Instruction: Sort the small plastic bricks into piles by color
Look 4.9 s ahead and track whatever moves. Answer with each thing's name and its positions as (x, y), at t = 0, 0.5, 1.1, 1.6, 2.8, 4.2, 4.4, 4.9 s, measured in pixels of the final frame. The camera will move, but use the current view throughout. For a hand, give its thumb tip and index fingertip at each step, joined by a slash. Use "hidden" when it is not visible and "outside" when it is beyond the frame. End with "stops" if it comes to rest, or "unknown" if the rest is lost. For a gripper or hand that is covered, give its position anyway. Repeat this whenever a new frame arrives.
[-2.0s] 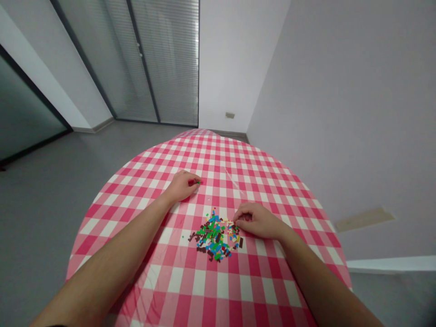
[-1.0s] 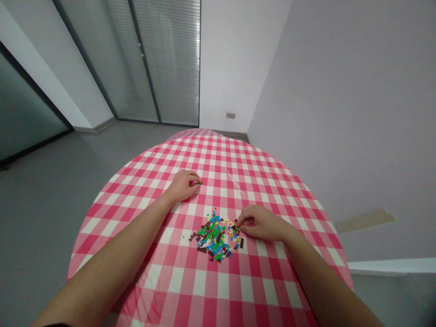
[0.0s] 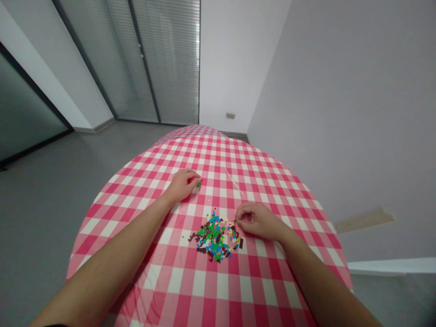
small green brick: (236, 221) (231, 202) (229, 204) (192, 179) hidden hidden (195, 181) (197, 182)
left hand: (199, 179)/(201, 180) (227, 202)/(229, 203) (229, 204)/(230, 206) (191, 176)/(190, 180) (194, 184)/(200, 179) (195, 182)/(197, 183) stops
right hand: (241, 221)/(238, 223) (233, 205)/(239, 204) (231, 207)/(240, 207) (237, 201)/(240, 201) (238, 201)/(239, 198) stops

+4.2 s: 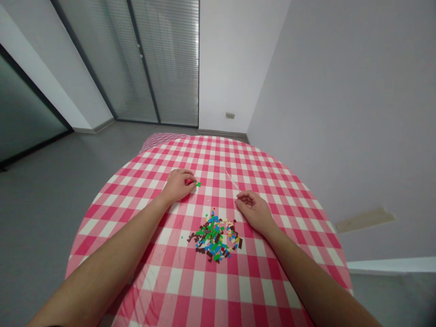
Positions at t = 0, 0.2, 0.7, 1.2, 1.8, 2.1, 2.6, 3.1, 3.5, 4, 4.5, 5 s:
left hand: (195, 183)/(196, 183) (194, 181)/(194, 182) (194, 182)/(197, 183) (193, 183)/(197, 182) (199, 186)/(202, 179) (195, 183)/(200, 183) (195, 183)/(199, 185) (198, 187)/(204, 181) (198, 185)/(204, 183) (197, 185)/(202, 183) (198, 184)/(203, 182) (193, 176)/(198, 173)
right hand: (237, 201)/(237, 198) (237, 201)/(237, 198) (237, 201)/(237, 198) (236, 201)/(237, 198) (237, 201)/(237, 198) (237, 201)/(237, 198) (237, 201)/(237, 198) (237, 201)/(237, 199) (237, 201)/(237, 199) (236, 207)/(233, 204) (226, 228)/(221, 228) (223, 225)/(219, 226)

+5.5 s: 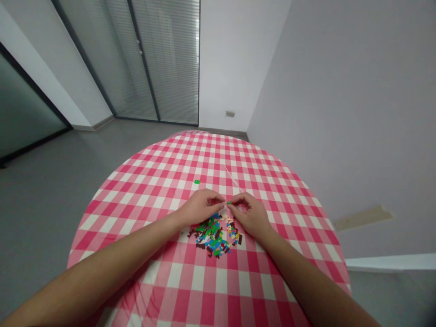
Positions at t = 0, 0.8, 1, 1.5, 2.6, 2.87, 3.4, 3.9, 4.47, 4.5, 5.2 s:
small green brick: (226, 203) (211, 197) (193, 182) stops
tiny green brick: (206, 212) (206, 212) (206, 212) (206, 212) (206, 212) (208, 211) (199, 186) (191, 182) stops
left hand: (223, 203)/(226, 203) (210, 196)/(211, 197) (193, 183)/(195, 185) (188, 182)/(191, 182) (203, 205)/(208, 207) (208, 214)/(213, 215) (198, 187)/(201, 188) (190, 182)/(192, 184) (188, 182)/(190, 183) (189, 182)/(190, 183) (178, 231)/(181, 230)
right hand: (231, 205)/(231, 203) (231, 205)/(229, 201) (236, 201)/(234, 195) (236, 198)/(237, 192) (233, 204)/(230, 201) (234, 204)/(230, 201) (234, 202)/(231, 196) stops

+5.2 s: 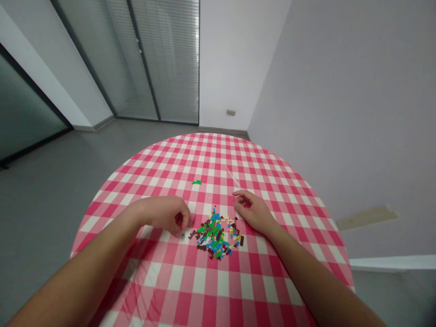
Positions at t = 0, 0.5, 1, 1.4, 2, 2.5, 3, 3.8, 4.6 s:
tiny green brick: hidden hidden (193, 238) (193, 236) (197, 206) (193, 190) stops
left hand: (179, 232)/(182, 232) (181, 235)/(184, 235) (186, 246)/(186, 244) (186, 238)/(186, 240) (194, 208)/(194, 213) (191, 191)/(193, 195) (189, 191)/(194, 192) stops

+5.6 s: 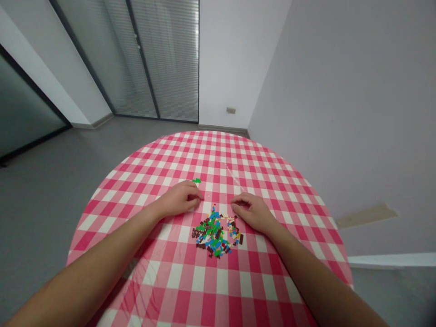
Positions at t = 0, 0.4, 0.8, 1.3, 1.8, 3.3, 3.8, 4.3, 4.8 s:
small green brick: hidden hidden (211, 213) (209, 212) (201, 193) (193, 187) (192, 186) stops
left hand: (198, 199)/(204, 201) (209, 212)/(216, 217) (208, 210)/(218, 215) (210, 213)/(213, 214) (200, 192)/(200, 197) (193, 190)/(194, 194) (192, 188)/(192, 191) (200, 227)/(199, 234) (202, 229)/(201, 235)

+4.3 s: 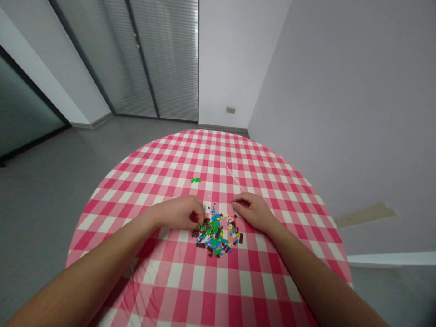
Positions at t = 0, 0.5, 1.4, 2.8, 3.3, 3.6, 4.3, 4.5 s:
small green brick: (203, 228) (204, 229) (192, 184) (193, 182) (193, 182) (193, 182) hidden hidden
tiny dark brown brick: hidden hidden hidden hidden hidden (194, 228) (209, 202) (208, 201)
left hand: (199, 227)/(198, 233) (202, 228)/(201, 235) (190, 186)/(192, 188) (199, 213)/(202, 218) (192, 230)/(196, 233) (193, 230)/(193, 234) (208, 202)/(212, 203) (203, 203)/(211, 202)

